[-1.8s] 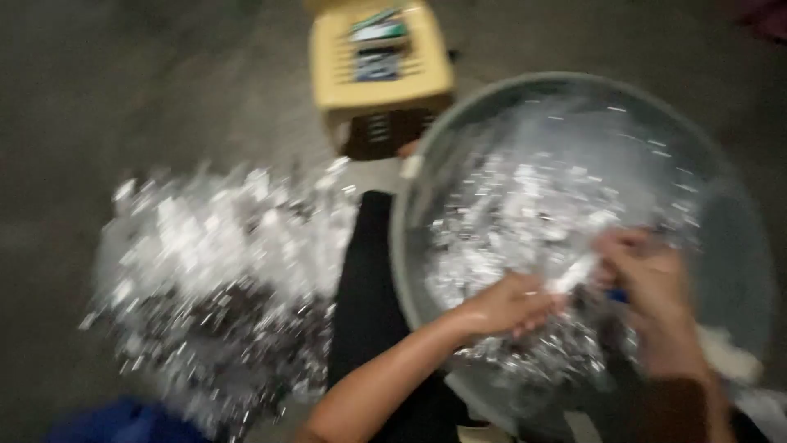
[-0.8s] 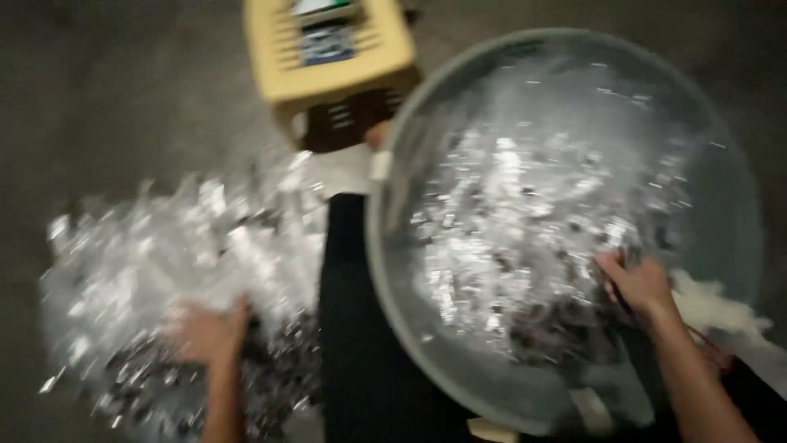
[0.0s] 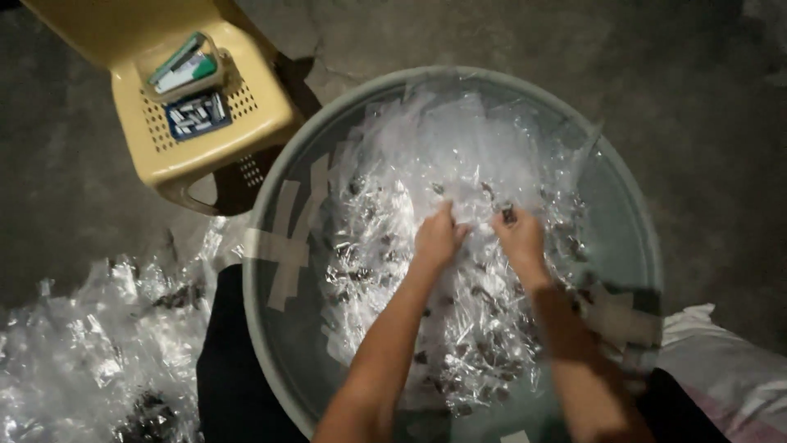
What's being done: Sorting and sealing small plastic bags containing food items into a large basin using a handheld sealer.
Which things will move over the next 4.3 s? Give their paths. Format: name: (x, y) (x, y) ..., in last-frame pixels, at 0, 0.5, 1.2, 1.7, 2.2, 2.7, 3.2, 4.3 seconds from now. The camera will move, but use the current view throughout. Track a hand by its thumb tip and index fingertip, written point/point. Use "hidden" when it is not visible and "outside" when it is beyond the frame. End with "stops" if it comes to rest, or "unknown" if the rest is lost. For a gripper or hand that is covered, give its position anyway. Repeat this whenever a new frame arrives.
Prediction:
blue and silver stapler: (508, 215) (604, 214) (623, 283) (629, 269) (618, 270) (611, 285) (604, 312) (688, 306)
bunch of small clear bags: hidden (510, 227) (492, 303) (521, 310) (518, 310) (518, 297) (534, 317) (572, 309)
left hand: (468, 227)/(451, 203) (440, 210)/(433, 194) (475, 251)/(475, 198) (497, 317)/(477, 236) (517, 323)/(526, 253) (517, 287)/(535, 275) (539, 327)/(553, 325) (491, 205)/(483, 203)
right hand: (493, 217)/(501, 222) (559, 204)/(554, 198) (545, 283)/(538, 271) (564, 258)/(568, 225) (550, 268)/(556, 260) (550, 281)/(539, 248) (567, 309)/(544, 287) (629, 290)/(629, 286)

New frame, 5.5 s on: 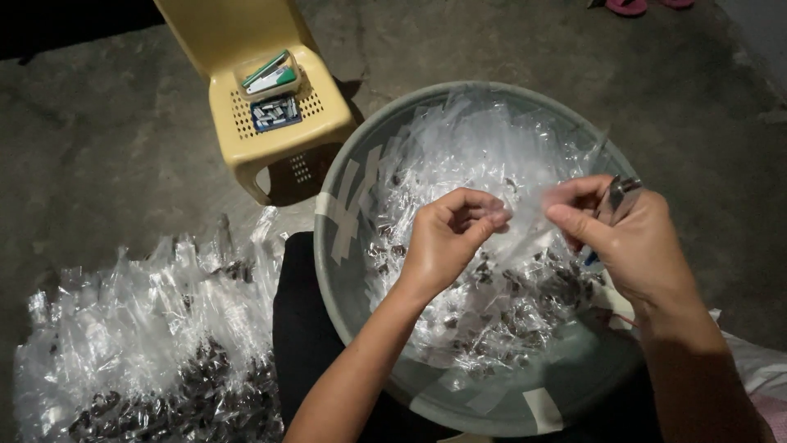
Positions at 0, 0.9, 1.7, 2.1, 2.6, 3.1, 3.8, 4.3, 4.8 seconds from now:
blue and silver stapler: (615, 207) (597, 211) (581, 205) (579, 205) (523, 237) (549, 214) (580, 216) (589, 200) (606, 187)
bunch of small clear bags: (523, 236) (500, 236) (494, 254) (497, 248) (478, 244) (479, 284) (152, 331) hidden hidden
left hand: (506, 219)/(502, 206) (475, 208)/(477, 202) (471, 266)/(478, 257) (509, 245)/(519, 267) (474, 241)/(480, 266) (458, 318)/(456, 333) (165, 356)/(123, 355) (440, 200)/(425, 203) (470, 163)/(466, 166)
right hand: (549, 211)/(550, 200) (544, 213)/(548, 209) (521, 220)/(524, 214) (520, 219)/(527, 218) (521, 201)/(485, 203) (538, 177)/(532, 214) (561, 215)/(570, 228) (565, 205)/(568, 197) (572, 184)/(570, 179)

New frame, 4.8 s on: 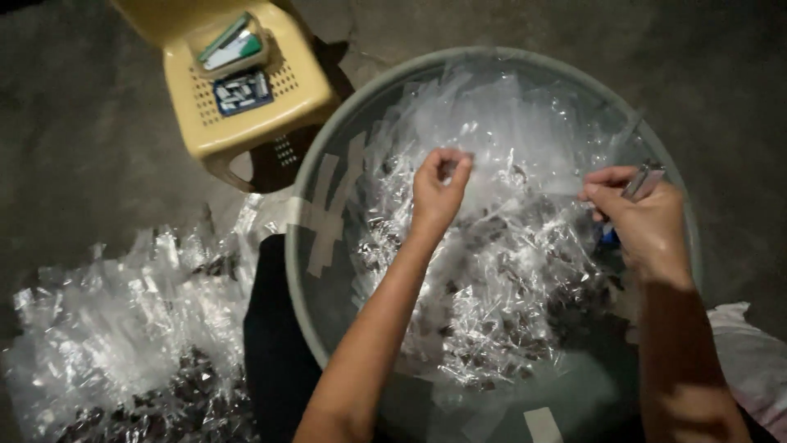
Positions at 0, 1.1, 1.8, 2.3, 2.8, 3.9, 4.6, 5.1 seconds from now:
blue and silver stapler: (633, 194) (611, 212) (610, 207) (606, 249) (552, 269) (533, 230) (545, 260) (658, 249)
bunch of small clear bags: (535, 202) (510, 249) (494, 256) (479, 295) (453, 312) (480, 305) (122, 365) hidden
left hand: (467, 159)/(463, 161) (486, 241)/(486, 217) (461, 231)/(467, 220) (435, 224)/(424, 184) (468, 319)/(483, 232) (481, 330)/(472, 356) (147, 402)/(131, 409) (409, 192)/(400, 177)
right hand: (591, 188)/(588, 183) (543, 227)/(536, 167) (537, 206)/(546, 204) (517, 259)/(523, 245) (476, 294)/(481, 288) (516, 179)/(503, 244) (535, 271)/(540, 266) (616, 250)/(612, 245)

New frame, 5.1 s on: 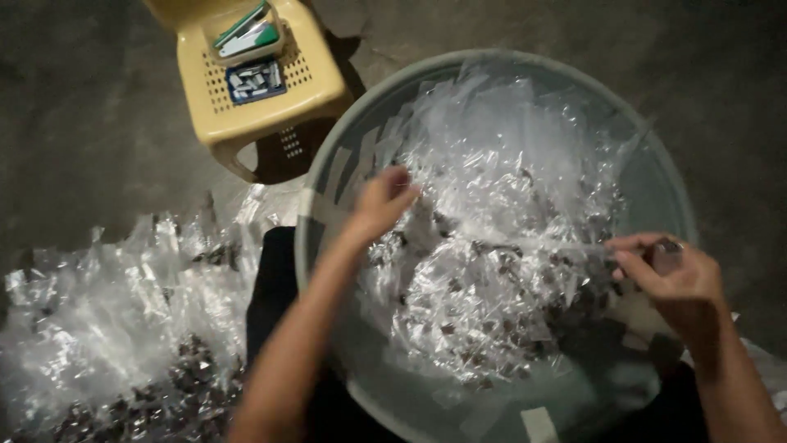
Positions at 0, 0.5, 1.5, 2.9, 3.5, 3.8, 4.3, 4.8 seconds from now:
blue and silver stapler: (662, 255) (708, 264) (683, 264) (760, 301) (728, 286) (715, 286) (666, 272) (659, 268)
bunch of small clear bags: (547, 247) (591, 248) (576, 285) (618, 258) (600, 253) (572, 279) (548, 300) (544, 290)
left hand: (417, 188)/(409, 173) (475, 151)/(475, 153) (550, 305)/(550, 314) (449, 173)/(439, 169) (517, 151)/(516, 150) (539, 196)/(522, 181) (535, 279)/(545, 238) (522, 306)/(532, 233)
right hand: (621, 255)/(617, 249) (650, 252)/(650, 259) (623, 259)/(621, 255) (673, 273)/(678, 257) (646, 267)/(647, 265) (622, 273)/(620, 267) (589, 257)/(590, 243) (587, 268)/(573, 200)

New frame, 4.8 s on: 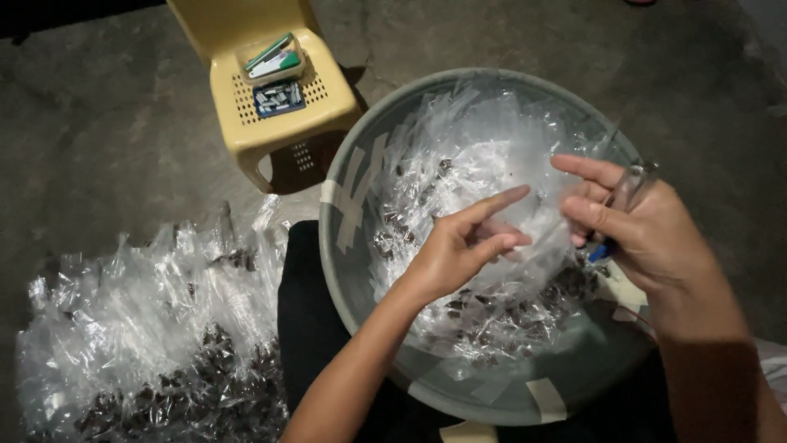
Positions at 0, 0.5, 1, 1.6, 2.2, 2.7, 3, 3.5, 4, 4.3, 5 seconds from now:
blue and silver stapler: (622, 207) (617, 196) (606, 200) (590, 214) (572, 215) (588, 223) (537, 234) (570, 211) (532, 279) (467, 283) (628, 243)
bunch of small clear bags: (535, 234) (529, 232) (522, 235) (514, 237) (497, 246) (519, 239) (493, 236) (488, 285) (147, 326) (163, 303) hidden
left hand: (518, 243)/(523, 188) (514, 255)/(528, 206) (507, 227)/(519, 216) (498, 224)/(506, 201) (481, 271)/(494, 203) (509, 246)/(518, 275) (487, 238)/(492, 264) (446, 323)/(451, 330) (159, 359)/(148, 363) (223, 316)/(203, 308) (430, 279)/(390, 294)
right hand: (567, 211)/(553, 165) (560, 199)/(565, 191) (546, 200)/(552, 186) (540, 224)/(521, 185) (524, 234)/(524, 230) (543, 205)/(549, 199) (530, 200)/(503, 195) (564, 169)/(550, 215) (517, 283)/(519, 285) (479, 291)/(464, 280) (586, 251)/(591, 246)

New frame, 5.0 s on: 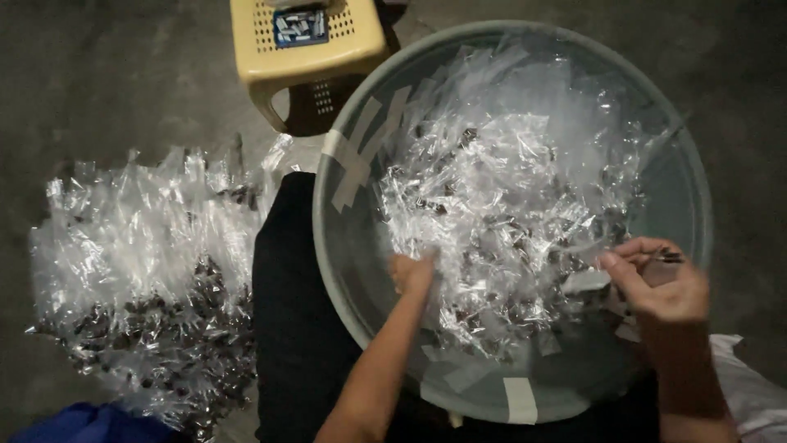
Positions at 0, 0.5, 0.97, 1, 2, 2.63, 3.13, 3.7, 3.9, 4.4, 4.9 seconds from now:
blue and silver stapler: (659, 263) (652, 259) (564, 293) (562, 294) (718, 303) (681, 285) (744, 268) (638, 258) (670, 265) (765, 309) (677, 287)
bunch of small clear bags: (585, 278) hidden hidden hidden (623, 270) (582, 256) (601, 259) (551, 252) (575, 283) (641, 279) (594, 279)
left hand: (434, 252)/(391, 259) (446, 235)/(439, 218) (516, 268)/(555, 216) (526, 286)/(559, 242) (463, 192)/(464, 200) (547, 233)/(544, 207) (507, 213)/(518, 211) (547, 258)/(567, 238) (557, 313)/(556, 326) (476, 167)/(465, 158) (544, 191)/(562, 173)
right hand: (607, 262)/(614, 258) (622, 262)/(619, 259) (552, 308)/(555, 277) (550, 312)/(551, 286) (653, 281)/(666, 266) (620, 257)/(620, 222) (679, 236)/(694, 235) (573, 247)/(576, 241) (603, 249)/(606, 244) (690, 289)/(687, 305) (639, 265)/(628, 257)

